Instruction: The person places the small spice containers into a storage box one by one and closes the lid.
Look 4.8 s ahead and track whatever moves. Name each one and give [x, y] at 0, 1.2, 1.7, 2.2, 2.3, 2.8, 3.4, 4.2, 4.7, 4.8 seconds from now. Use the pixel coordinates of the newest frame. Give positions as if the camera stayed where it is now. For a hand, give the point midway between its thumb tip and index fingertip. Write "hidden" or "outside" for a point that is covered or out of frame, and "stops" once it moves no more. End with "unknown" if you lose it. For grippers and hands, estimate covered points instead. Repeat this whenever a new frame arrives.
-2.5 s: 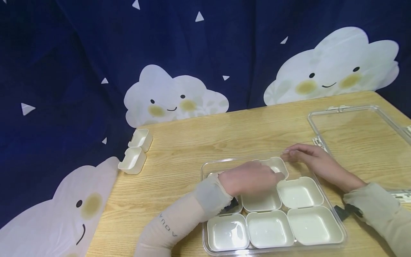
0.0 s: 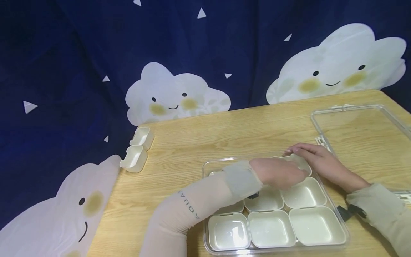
left hand: [300, 180] [276, 157] [246, 145] [226, 137] [222, 136] [204, 131] [180, 130] [162, 133] [153, 135] [151, 136]

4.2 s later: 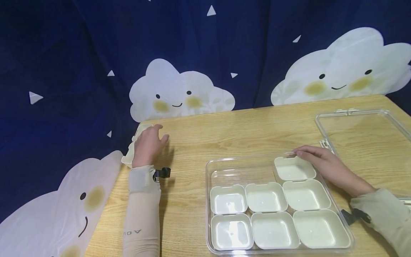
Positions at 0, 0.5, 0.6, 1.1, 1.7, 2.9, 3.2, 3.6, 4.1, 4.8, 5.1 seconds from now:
small white spice container: [130, 156] [130, 156] [130, 156] [137, 155] [139, 154] hidden hidden hidden hidden [156, 138] [164, 135]
left hand: [166, 131] [156, 133] [154, 133] [147, 139] [150, 148] [152, 152] [153, 152] [154, 152] [156, 151] [164, 141] [171, 137]

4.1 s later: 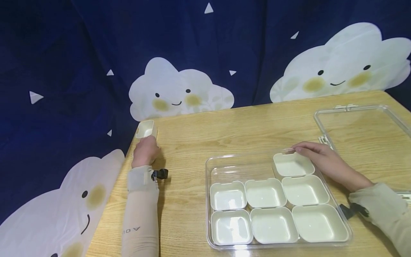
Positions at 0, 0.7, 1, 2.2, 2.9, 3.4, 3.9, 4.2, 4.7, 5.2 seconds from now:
small white spice container: hidden [156, 134] [163, 130] [185, 127] [199, 126] [213, 131] [229, 134] [239, 140] [251, 148] [257, 154]
left hand: [156, 149] [164, 140] [170, 135] [195, 135] [208, 137] [221, 141] [236, 147] [246, 153] [258, 162] [262, 169]

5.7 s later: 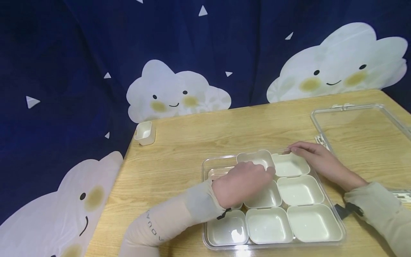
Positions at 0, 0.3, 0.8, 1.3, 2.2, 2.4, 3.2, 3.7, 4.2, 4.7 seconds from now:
left hand: [259, 178] [261, 178] [263, 182] [262, 181] [257, 182] [259, 182] [265, 183] [262, 179] [256, 172] [245, 165]

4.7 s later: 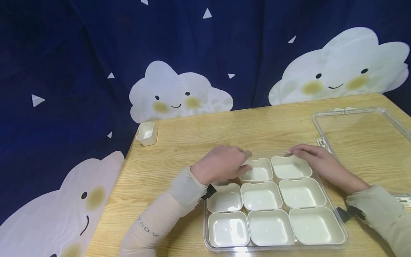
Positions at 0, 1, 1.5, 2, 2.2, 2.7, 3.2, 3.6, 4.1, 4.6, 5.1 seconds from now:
left hand: [248, 166] [204, 129] [177, 121] [158, 125] [154, 128] [155, 133] stops

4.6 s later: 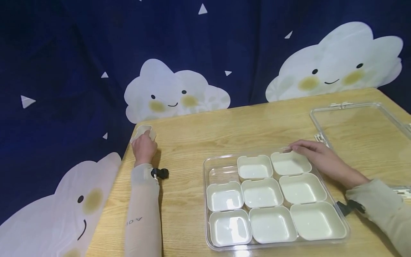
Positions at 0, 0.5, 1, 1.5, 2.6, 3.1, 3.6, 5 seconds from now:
small white spice container: [143, 134] [144, 134] [144, 134] [150, 134] [163, 130] [169, 127] [178, 125] [209, 139]
left hand: [152, 136] [152, 136] [153, 136] [156, 136] [169, 129] [176, 125] [185, 126] [212, 145]

